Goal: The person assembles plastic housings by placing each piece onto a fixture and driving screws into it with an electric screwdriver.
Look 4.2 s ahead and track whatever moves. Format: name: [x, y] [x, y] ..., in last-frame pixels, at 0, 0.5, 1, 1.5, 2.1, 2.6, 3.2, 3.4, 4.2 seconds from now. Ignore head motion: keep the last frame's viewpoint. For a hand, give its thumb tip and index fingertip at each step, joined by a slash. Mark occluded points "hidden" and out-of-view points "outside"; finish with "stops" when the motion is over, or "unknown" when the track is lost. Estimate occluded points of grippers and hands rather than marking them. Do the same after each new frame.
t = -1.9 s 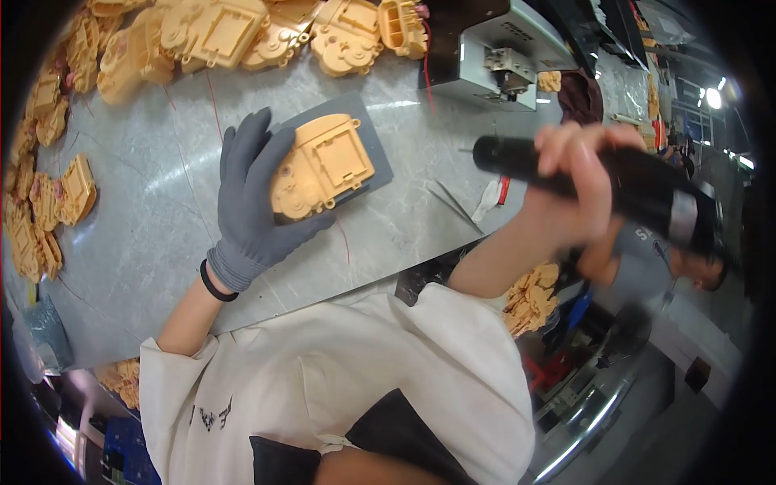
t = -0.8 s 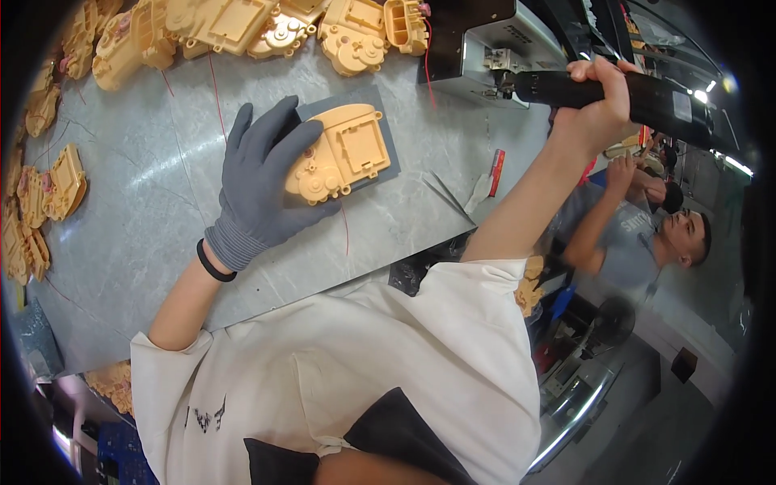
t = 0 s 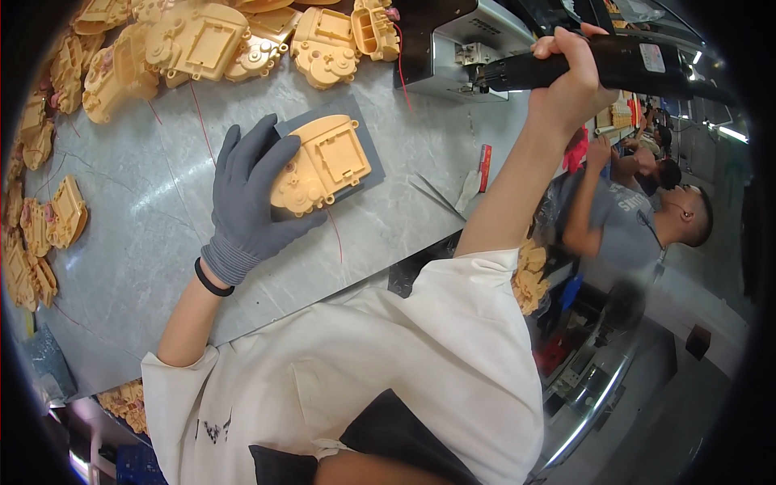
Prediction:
black electric screwdriver: [588, 65] [533, 226] [500, 199] [479, 208] [586, 83] [426, 267] [385, 269] [418, 265] [590, 154]
right hand: [562, 31]/[583, 25] [506, 230]/[582, 155] [436, 182]/[503, 123] [415, 201]/[465, 137] [566, 61]/[582, 48] [382, 283]/[440, 228] [316, 264]/[343, 219] [352, 272]/[389, 212] [588, 120]/[621, 90]

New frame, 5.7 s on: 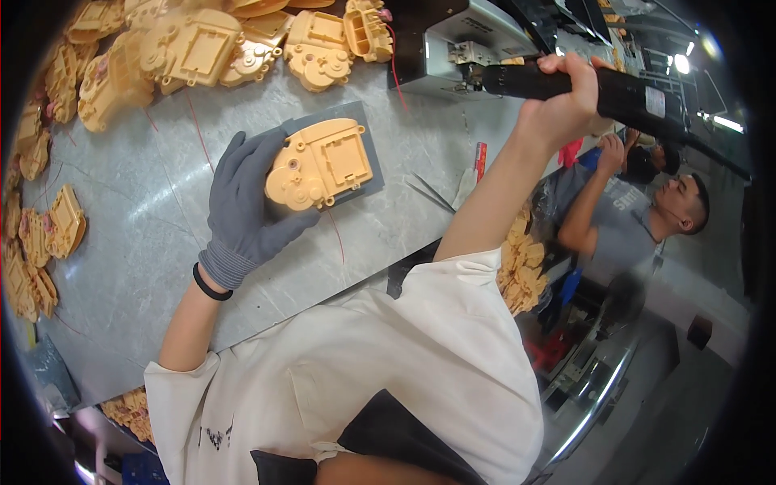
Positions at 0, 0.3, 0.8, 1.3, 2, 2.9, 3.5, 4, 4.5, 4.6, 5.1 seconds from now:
black electric screwdriver: [588, 91] [565, 75] [572, 153] [451, 78] [407, 61] [535, 302] [449, 350] [488, 334] [529, 252] [523, 241] [507, 218]
tan plastic housing: [319, 164] [317, 163] [317, 161] [319, 168] [316, 168] [328, 194] [328, 225] [305, 209] [138, 314] [141, 342] hidden
left hand: [312, 209]/[284, 137] [310, 210]/[278, 140] [311, 208]/[281, 138] [315, 208]/[285, 138] [317, 209]/[280, 131] [315, 218]/[304, 144] [326, 236]/[302, 156] [291, 239]/[268, 174] [156, 321]/[126, 322] [154, 348]/[122, 352] [123, 421]/[122, 442]
right hand: [569, 56]/[591, 58] [578, 45]/[585, 43] [537, 144]/[572, 55] [350, 80]/outside [301, 86]/[326, 13] [591, 359]/[623, 315] [477, 455]/[542, 439] [544, 435]/[587, 409] [589, 307]/[621, 278] [587, 285]/[618, 254] [596, 277]/[586, 187]

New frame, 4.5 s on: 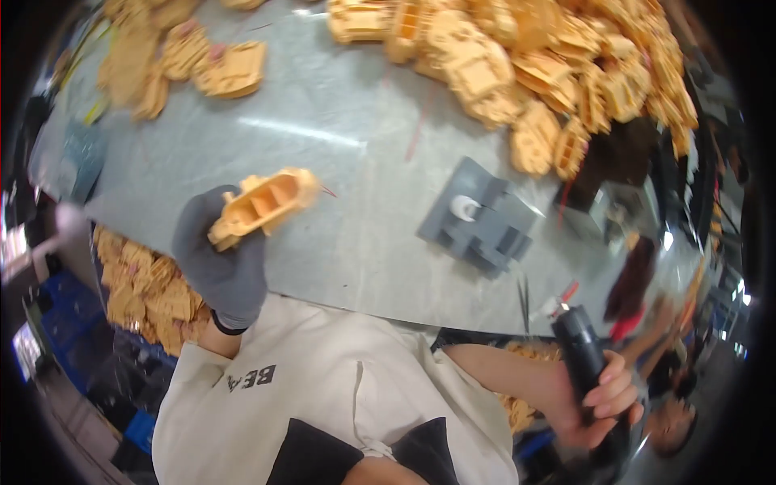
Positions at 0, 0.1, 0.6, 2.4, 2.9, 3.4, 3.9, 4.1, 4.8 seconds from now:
black electric screwdriver: [590, 373] [591, 365] [587, 345] [571, 372] [586, 373] [679, 275] [617, 355] [615, 339] [613, 319]
tan plastic housing: [262, 206] [240, 230] hidden hidden hidden hidden hidden hidden hidden
tan plastic housing: [230, 69] [230, 69] [230, 69] [509, 230] [519, 244] [494, 226] stops
left hand: [273, 227]/[244, 202] [243, 244]/[212, 221] [112, 259]/[91, 271] [500, 215]/[521, 186] [501, 230]/[536, 210] [460, 251]/[499, 207] [461, 245]/[494, 195] stops
right hand: [606, 426]/[633, 416] [611, 411]/[638, 400] [613, 413]/[642, 351] [590, 406]/[609, 361] [605, 402]/[626, 363] [684, 249]/[695, 249] [601, 347]/[650, 328] [602, 321]/[646, 303] [591, 294]/[629, 281]

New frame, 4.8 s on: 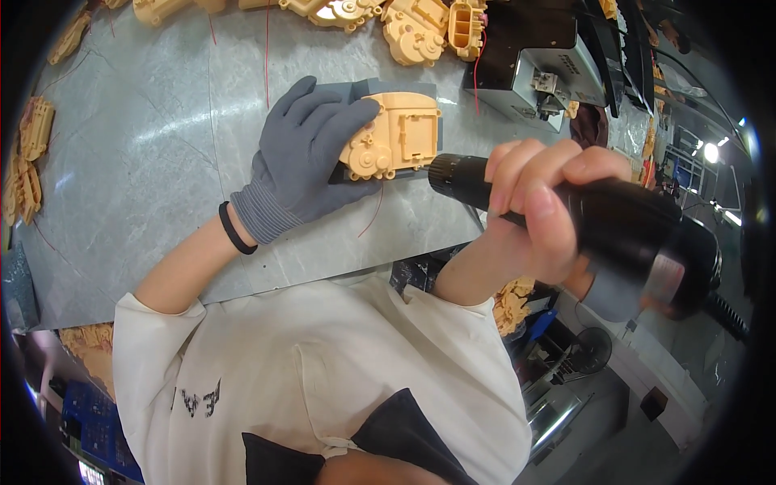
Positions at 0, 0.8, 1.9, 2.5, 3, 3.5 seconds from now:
black electric screwdriver: [582, 221] [628, 173] [540, 271] [644, 138] [622, 178] [605, 141]
tan plastic housing: [390, 135] [391, 136] [395, 134] [392, 136] [394, 138] [398, 151]
right hand: [539, 193]/[591, 163] [619, 153]/[640, 135] [421, 240]/[468, 218] [638, 110]/[650, 106] [584, 146]/[630, 63] [551, 100]/[585, 34]

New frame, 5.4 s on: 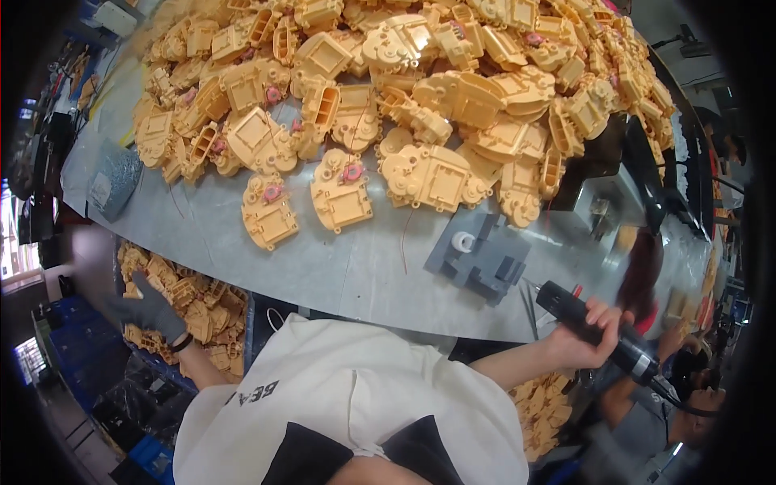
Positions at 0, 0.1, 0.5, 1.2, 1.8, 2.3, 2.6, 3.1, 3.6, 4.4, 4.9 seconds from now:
black electric screwdriver: [597, 330] [596, 343] [588, 336] [585, 335] [600, 350] [666, 270] [637, 304] [593, 324] [585, 321] [605, 315] [572, 318]
tan plastic housing: [268, 210] [268, 210] [313, 249] [496, 257] [491, 275] [476, 274] [480, 255] [486, 263] [487, 260] [493, 262] [497, 256]
left hand: [150, 268]/[130, 288] [235, 243]/[209, 225] [343, 262]/[336, 222] [488, 279]/[536, 239] [468, 289]/[521, 256] [456, 293]/[497, 253] [461, 277]/[487, 235] [459, 284]/[493, 244] [459, 282]/[493, 243] [454, 276]/[492, 236] [460, 278]/[499, 237]
right hand: [614, 331]/[629, 314] [614, 341]/[629, 324] [596, 325]/[616, 311] [588, 322]/[609, 312] [612, 340]/[630, 328] [673, 245]/[678, 245] [636, 290]/[660, 277] [573, 310]/[614, 296] [555, 311]/[592, 292] [595, 302]/[633, 280] [562, 332]/[613, 301]

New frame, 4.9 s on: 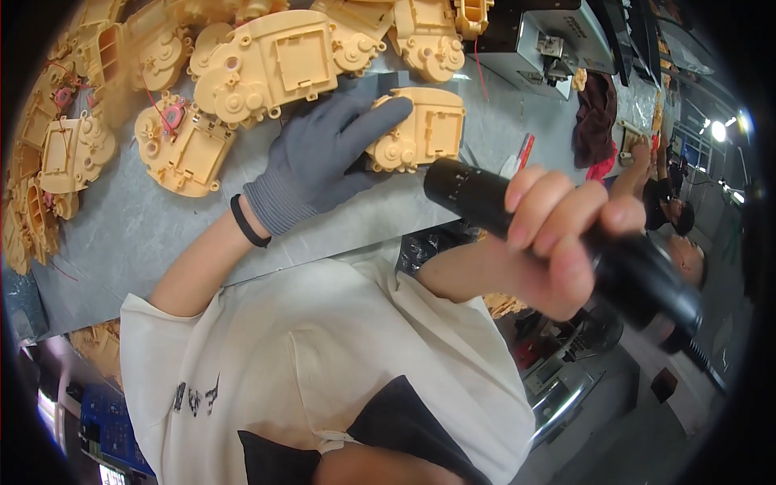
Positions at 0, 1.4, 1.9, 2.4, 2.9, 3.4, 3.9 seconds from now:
black electric screwdriver: [570, 240] hidden hidden hidden hidden [542, 258] [549, 253]
tan plastic housing: [415, 129] [399, 176] hidden hidden hidden hidden hidden
left hand: [373, 173]/[409, 106] [312, 317]/[321, 280] [301, 216]/[302, 199] [300, 193]/[296, 174] [319, 249]/[310, 227] [324, 261]/[309, 243] [346, 258]/[338, 235]

